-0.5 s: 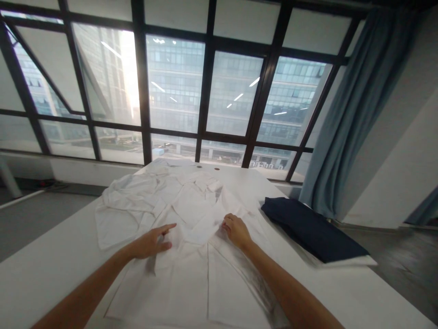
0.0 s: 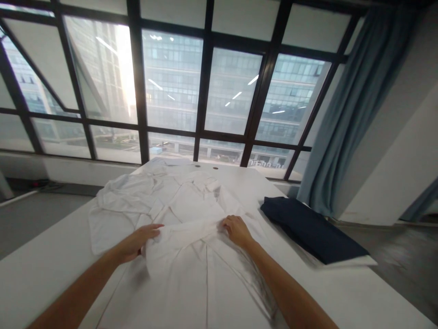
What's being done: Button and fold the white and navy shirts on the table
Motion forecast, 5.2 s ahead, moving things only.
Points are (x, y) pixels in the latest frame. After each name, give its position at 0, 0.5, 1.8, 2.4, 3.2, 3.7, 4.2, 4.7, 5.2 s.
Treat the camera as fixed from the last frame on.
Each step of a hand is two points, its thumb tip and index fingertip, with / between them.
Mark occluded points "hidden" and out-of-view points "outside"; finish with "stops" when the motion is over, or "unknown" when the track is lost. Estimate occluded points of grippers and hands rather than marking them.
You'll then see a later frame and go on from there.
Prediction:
white button-up shirt: (198, 245) (199, 246) (215, 245) (204, 242) (203, 242) (202, 241) (203, 237) (203, 238) (202, 230)
left hand: (163, 232)/(167, 231) (163, 237)/(165, 230) (222, 211)/(221, 205) (192, 215)/(191, 207) (188, 209)/(190, 208) (188, 209)/(190, 208) (188, 210)/(190, 204) (186, 189)/(184, 191) (186, 173)/(182, 171)
right hand: (227, 226)/(224, 228) (231, 219)/(226, 221) (253, 211)/(250, 210) (238, 200)/(238, 201) (228, 200)/(229, 201) (239, 193)/(241, 196) (226, 200)/(232, 195) (235, 196)/(236, 197) (232, 185)/(237, 183)

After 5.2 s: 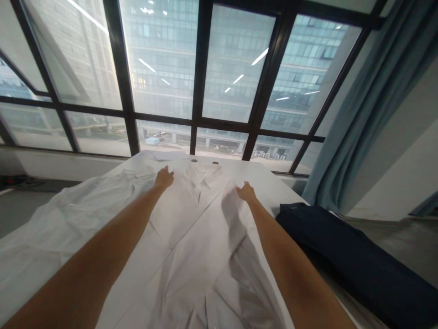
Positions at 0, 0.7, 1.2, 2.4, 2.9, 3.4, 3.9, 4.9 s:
white button-up shirt: (198, 251) (201, 253) (202, 273) (217, 288) (209, 296) (204, 296) (213, 298) (205, 286)
left hand: (176, 173)/(171, 170) (164, 226)/(161, 212) (116, 277)/(106, 274) outside/(206, 306) outside/(198, 290) outside/(199, 293) outside/(204, 325) (199, 258)/(202, 239)
right hand: (237, 188)/(243, 184) (249, 226)/(252, 216) (285, 268)/(290, 268) (296, 284)/(287, 267) (249, 305)/(236, 274) outside/(209, 317) outside (198, 328)/(197, 269)

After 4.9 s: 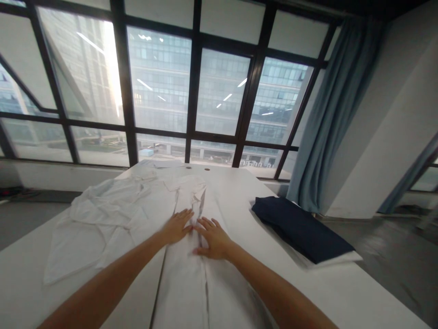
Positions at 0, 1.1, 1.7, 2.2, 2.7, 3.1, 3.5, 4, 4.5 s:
white button-up shirt: (197, 242) (195, 235) (198, 233) (197, 236) (201, 246) (200, 245) (202, 254) (201, 256) (208, 223)
left hand: (193, 228)/(195, 218) (184, 193)/(184, 188) (189, 204)/(187, 198) (190, 205)/(188, 198) (196, 223)/(193, 212) (193, 221)/(192, 212) (178, 258)/(187, 244) (163, 274)/(179, 265) (175, 222)/(177, 234)
right hand: (192, 257)/(192, 231) (193, 222)/(194, 210) (204, 202)/(206, 197) (206, 199)/(208, 193) (204, 226)/(209, 215) (206, 232)/(209, 221) (233, 242)/(224, 230) (240, 269)/(224, 252) (241, 221)/(237, 230)

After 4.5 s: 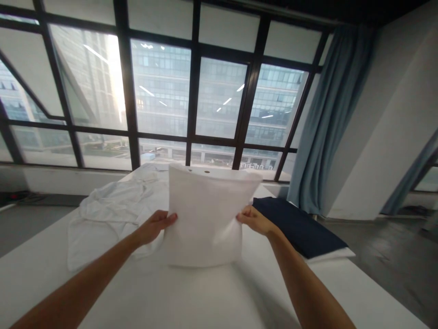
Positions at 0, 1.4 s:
white button-up shirt: (205, 219) (199, 229)
left hand: (175, 217)/(177, 229) (189, 260)/(192, 243)
right hand: (235, 217)/(232, 226) (209, 252)/(212, 235)

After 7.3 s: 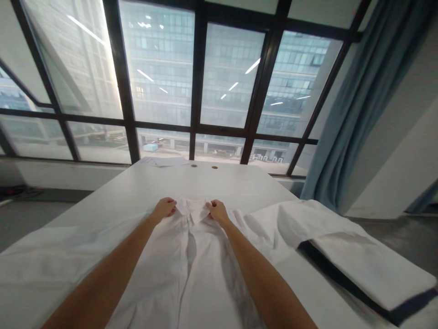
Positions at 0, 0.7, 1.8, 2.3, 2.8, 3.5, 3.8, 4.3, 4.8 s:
white button-up shirt: (188, 274) (192, 287) (192, 297) (191, 297) (192, 294) (194, 295) (195, 296) (193, 297) (192, 288)
left hand: (177, 203)/(176, 206) (173, 210)/(173, 210) (176, 221)/(178, 209) (187, 224)/(184, 219) (173, 212)/(170, 217) (187, 217)/(189, 215) (203, 229)/(201, 227) (197, 231)/(200, 230) (180, 223)/(186, 217)
right hand: (207, 202)/(208, 206) (220, 220)/(221, 217) (203, 217)/(205, 222) (205, 213)/(203, 212) (209, 218)/(209, 221) (210, 214)/(214, 219) (211, 215)/(211, 210) (213, 221)/(205, 219) (216, 212)/(213, 212)

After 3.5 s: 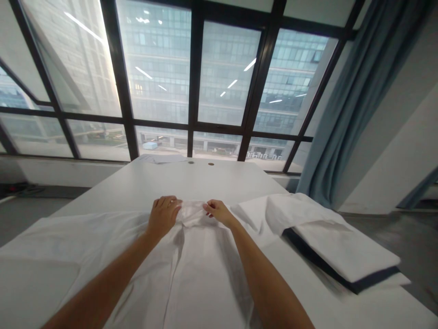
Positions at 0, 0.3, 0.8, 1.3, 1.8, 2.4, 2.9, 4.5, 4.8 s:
white button-up shirt: (185, 272) (186, 274) (185, 275) (184, 268) (185, 252) (182, 264) (187, 257) (192, 271) (192, 271)
left hand: (180, 206)/(182, 205) (195, 217)/(193, 216) (190, 219)/(193, 219) (175, 213)/(180, 208) (176, 191)/(177, 190) (149, 207)/(150, 201) (159, 213)/(161, 204) (192, 213)/(193, 213) unknown
right hand: (202, 205)/(206, 209) (202, 205)/(203, 201) (204, 211)/(197, 209) (208, 204)/(205, 203) (202, 193)/(204, 189) (239, 208)/(239, 202) (235, 205)/(235, 200) (197, 218)/(198, 214) (198, 211)/(199, 210)

